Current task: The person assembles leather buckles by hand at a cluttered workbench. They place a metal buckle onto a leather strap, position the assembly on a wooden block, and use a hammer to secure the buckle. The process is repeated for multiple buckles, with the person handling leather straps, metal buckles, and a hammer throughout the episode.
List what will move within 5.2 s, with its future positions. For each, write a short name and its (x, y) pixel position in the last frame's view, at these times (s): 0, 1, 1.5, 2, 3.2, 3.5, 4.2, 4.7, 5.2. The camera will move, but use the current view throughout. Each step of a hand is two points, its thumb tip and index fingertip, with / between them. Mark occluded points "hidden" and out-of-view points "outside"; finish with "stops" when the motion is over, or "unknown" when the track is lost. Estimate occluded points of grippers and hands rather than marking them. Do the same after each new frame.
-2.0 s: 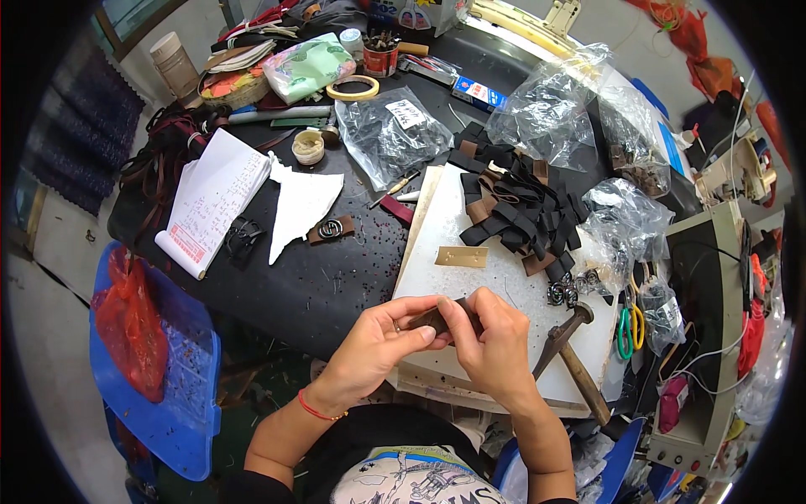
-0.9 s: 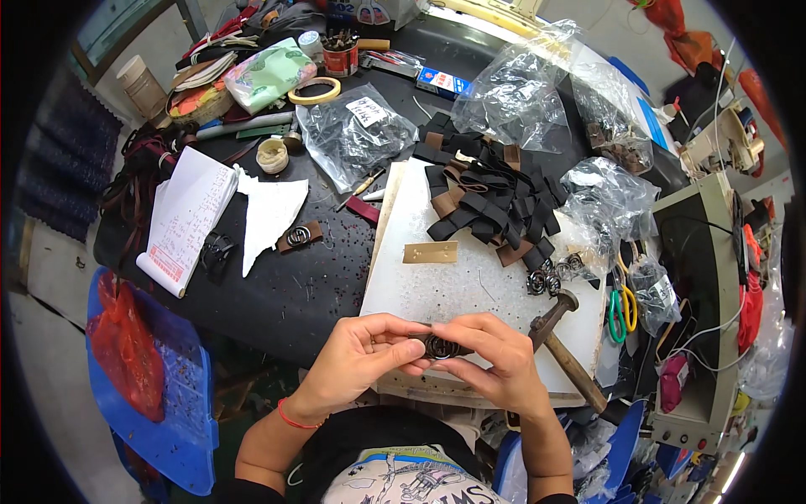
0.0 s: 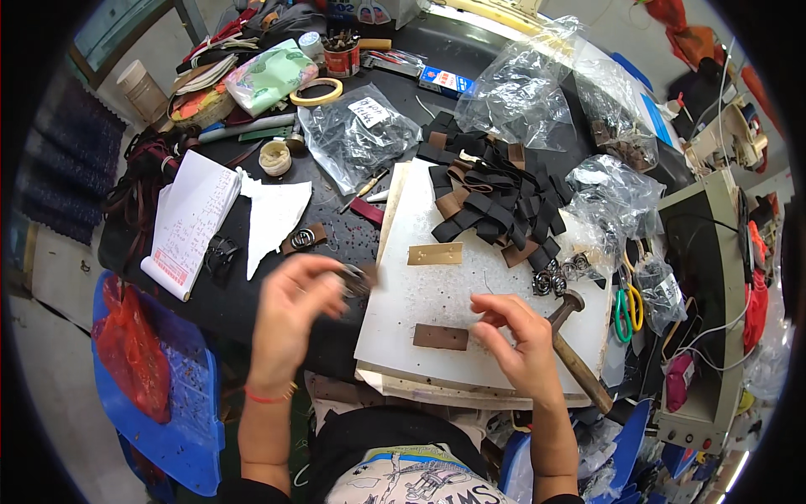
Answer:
brown leather strap with ring buckle: (355, 281) (312, 256) stops
dark metal ring buckle: hidden (539, 280) (534, 288) (524, 284) hidden hidden (531, 279) (491, 295) (496, 286)
hammer with wooden handle: (565, 349) (565, 349) (565, 349) (571, 343) (597, 325) (547, 336) (594, 362) stops
awl with wooden handle: (364, 189) (364, 189) (364, 189) (372, 181) (407, 265) (419, 294) (348, 266) stops
left hand: (336, 280)/(341, 270) (415, 338)/(424, 323) (401, 331)/(410, 312) (358, 187)/(358, 181) (426, 341)/(438, 323) (431, 322)/(426, 303) (463, 350)/(479, 334) (480, 342)/(491, 325) (454, 322)/(465, 305)
right hand: (465, 337)/(469, 303) (536, 299)/(543, 283) (532, 302)/(542, 278) (555, 326)/(568, 304) (573, 351)/(573, 343) (535, 351)/(557, 343) (521, 293)/(531, 267) (521, 296)/(525, 265) (488, 307)/(499, 271)

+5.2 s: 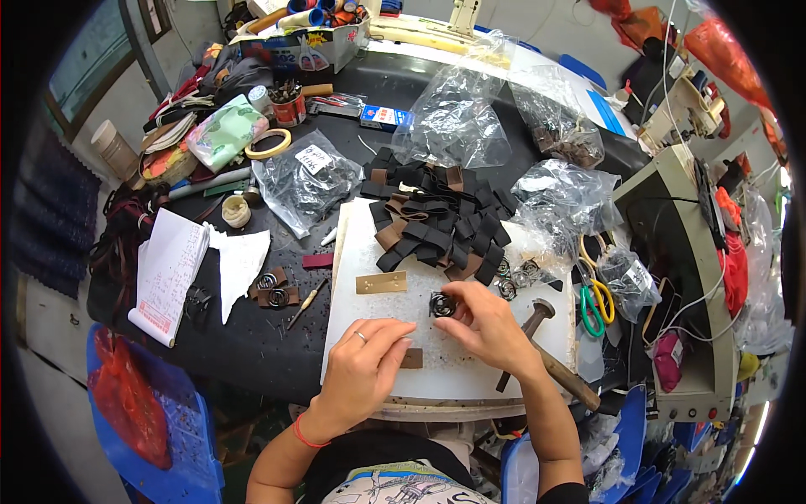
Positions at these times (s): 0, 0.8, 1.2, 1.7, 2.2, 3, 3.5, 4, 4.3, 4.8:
dark metal ring buckle: (442, 305) (441, 307) (429, 309) (429, 311) (418, 292) (413, 363) (408, 341) (399, 403) (398, 411) (453, 376)
left hand: (404, 342)/(412, 326) (437, 306)/(440, 289) (434, 320)/(437, 295) (430, 321)/(432, 300) (414, 297)/(415, 285) (408, 354)/(415, 354) (406, 348)/(422, 323) (393, 391)/(399, 409) (392, 395)/(397, 416) (411, 369)/(414, 364)
right hand: (441, 325)/(446, 290) (448, 320)/(449, 295) (440, 333)/(435, 298) (440, 338)/(437, 303) (420, 345)/(433, 309) (422, 371)/(423, 353) (415, 351)/(425, 347) (406, 407)/(407, 394) (408, 418)/(406, 397) (458, 376)/(467, 373)

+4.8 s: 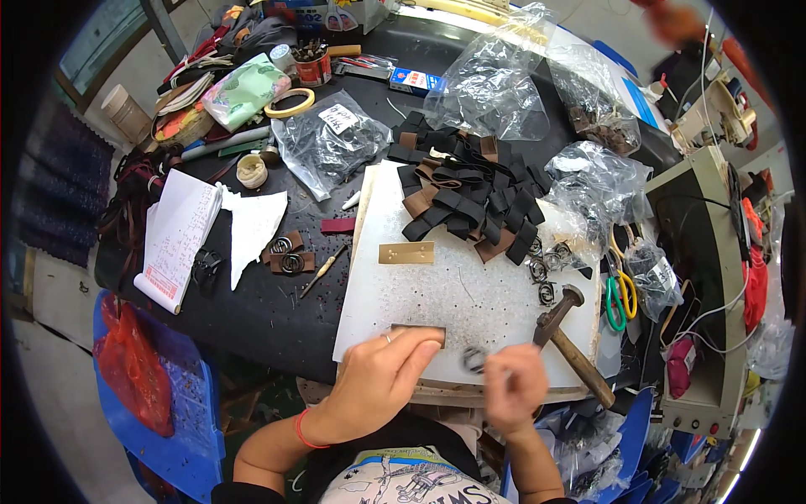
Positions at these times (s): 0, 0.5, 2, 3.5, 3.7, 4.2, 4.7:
brown leather strap with punched holes: (419, 334) (419, 325) (439, 340) (445, 340) (442, 337) (430, 340) (377, 315)
dark metal ring buckle: (475, 360) (464, 362) (440, 354) (446, 345) (443, 350) hidden hidden
left hand: (431, 349)/(435, 344) (420, 323)/(430, 311) (431, 350)/(442, 326) (433, 343)/(442, 315) (431, 352)/(435, 314) (433, 350)/(427, 322) (385, 317)/(369, 294)
right hand: (479, 360)/(489, 357) (468, 367)/(474, 350) (440, 366)/(450, 353) (458, 339)/(460, 309) (449, 351)/(453, 316) (440, 336)/(441, 333) (393, 297)/(389, 308)

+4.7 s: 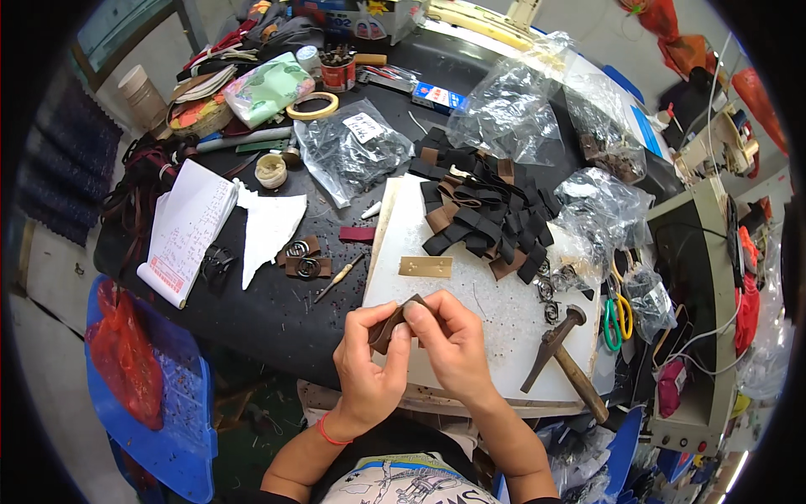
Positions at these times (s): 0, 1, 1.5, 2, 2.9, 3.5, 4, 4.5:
brown leather strap with punched holes: (395, 324) (403, 311) (417, 327) (411, 313) (413, 320) (401, 336) (420, 328) (426, 340)
dark metal ring buckle: hidden hidden hidden hidden hidden (407, 341) (417, 345) (427, 349)
left hand: (405, 327)/(391, 303) (395, 316)/(395, 293) (407, 341)/(413, 311) (403, 326)/(412, 299) (395, 331)/(412, 306) (401, 343)/(417, 322) (407, 342)/(412, 319) (412, 356)/(415, 328)
right hand: (415, 308)/(409, 318) (406, 310)/(402, 319) (421, 314)/(434, 324) (413, 306)/(431, 316) (413, 310)/(427, 314) (409, 341)/(420, 331) (425, 323)/(436, 326) (439, 350)/(440, 313)

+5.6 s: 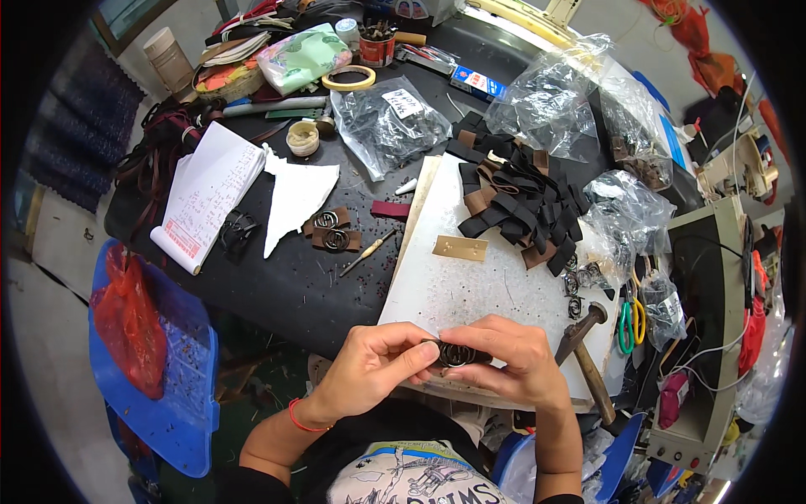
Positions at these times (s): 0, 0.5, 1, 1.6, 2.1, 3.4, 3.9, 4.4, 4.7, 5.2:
brown leather strap with punched holes: (458, 354) (451, 335) (451, 324) (435, 328) (446, 344) (335, 248) stops
dark metal ring buckle: (456, 354) (451, 345) hidden hidden hidden (332, 244) stops
hammer with wooden handle: (586, 362) (586, 362) (590, 356) (516, 361) (584, 363) (592, 361) stops
black leather strap: hidden hidden hidden hidden hidden hidden hidden (456, 342) (456, 345) (470, 326)
black leather strap: hidden hidden hidden hidden hidden hidden (508, 209) (531, 302) (518, 315) (509, 317)
left hand: (431, 352)/(440, 355) (438, 340)/(445, 331) (418, 358)/(440, 337) (416, 365)/(413, 349) (426, 371)/(440, 341) (315, 237)/(316, 222) (479, 232)/(473, 216) (433, 335)/(463, 304) (439, 357)/(461, 301) (445, 336)/(451, 322)
right hand: (450, 380)/(445, 336) (461, 352)/(464, 303) (582, 365)/(593, 353) (491, 369)/(496, 365) (574, 365)/(587, 361) (407, 388)/(425, 328) (514, 231)/(520, 203) (534, 320)/(537, 304) (527, 331)/(529, 315) (524, 328)/(526, 313)

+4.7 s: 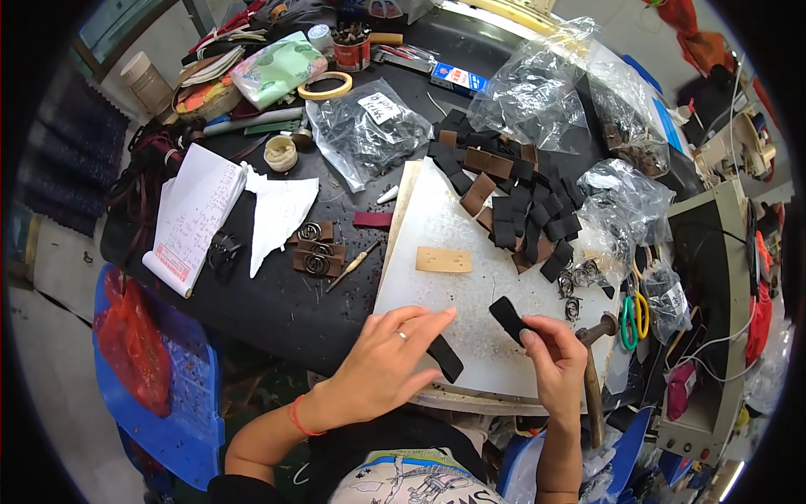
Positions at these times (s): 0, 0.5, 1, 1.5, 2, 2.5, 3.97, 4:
black leather strap: (445, 358) (458, 338) (453, 351) (454, 343) (453, 344) (460, 343) hidden hidden
black leather strap: (511, 321) (501, 324) (456, 340) (454, 339) (453, 339) (461, 338) hidden hidden
tan rectangular hole template: (443, 260) (443, 260) (443, 260) (443, 260) (443, 260) hidden (450, 339) (450, 339)
left hand: (430, 368)/(448, 313) (435, 348)/(440, 334) (433, 363)/(437, 308) (422, 356)/(427, 346) (424, 356)/(428, 345) (436, 355)/(438, 347) (428, 359)/(440, 332) (427, 359)/(439, 338)
right hand: (522, 337)/(522, 320) (518, 335)/(519, 319) (485, 347)/(481, 335) (482, 343)/(485, 322) (482, 352)/(479, 335) (381, 217)/(383, 210) (468, 340)/(469, 331) (467, 340)/(469, 330)

